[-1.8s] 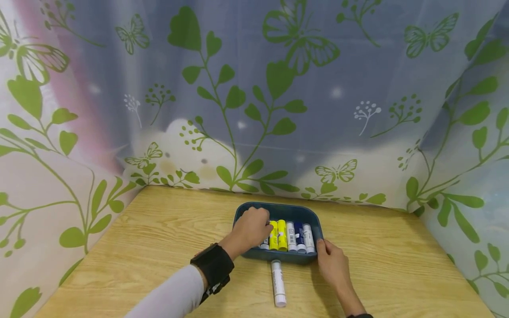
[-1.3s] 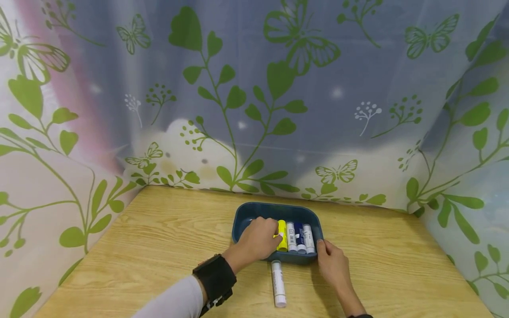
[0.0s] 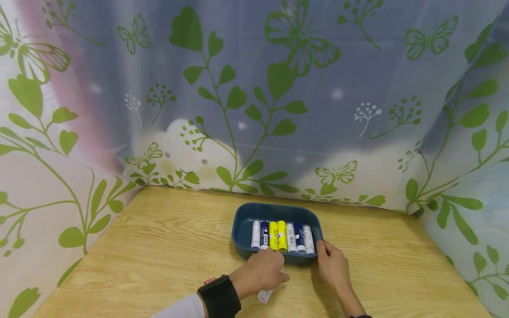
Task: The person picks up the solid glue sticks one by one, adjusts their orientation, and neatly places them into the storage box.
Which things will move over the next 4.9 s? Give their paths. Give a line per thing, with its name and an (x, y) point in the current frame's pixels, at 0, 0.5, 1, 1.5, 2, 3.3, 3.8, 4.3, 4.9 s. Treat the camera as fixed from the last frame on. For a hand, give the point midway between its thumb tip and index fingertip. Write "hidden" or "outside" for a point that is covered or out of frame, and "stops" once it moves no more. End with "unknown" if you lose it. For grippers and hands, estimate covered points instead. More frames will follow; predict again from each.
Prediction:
white glue stick: (271, 283) (272, 282) (273, 282) (272, 281) (272, 281) (268, 279) (269, 263) (260, 230) (250, 217)
left hand: (281, 272) (278, 273) (276, 274) (273, 271) (273, 271) (272, 271) (271, 258) (262, 228) (249, 210)

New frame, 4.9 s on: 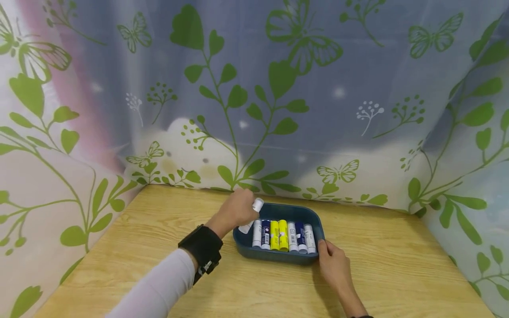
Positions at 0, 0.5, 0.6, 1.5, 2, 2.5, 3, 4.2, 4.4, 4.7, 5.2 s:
white glue stick: (251, 216) (251, 221) (250, 222) (252, 230) (251, 233) (251, 234) (250, 234) (250, 234) (250, 234) (250, 235) hidden
left hand: (250, 209) (251, 217) (252, 218) (253, 225) stops

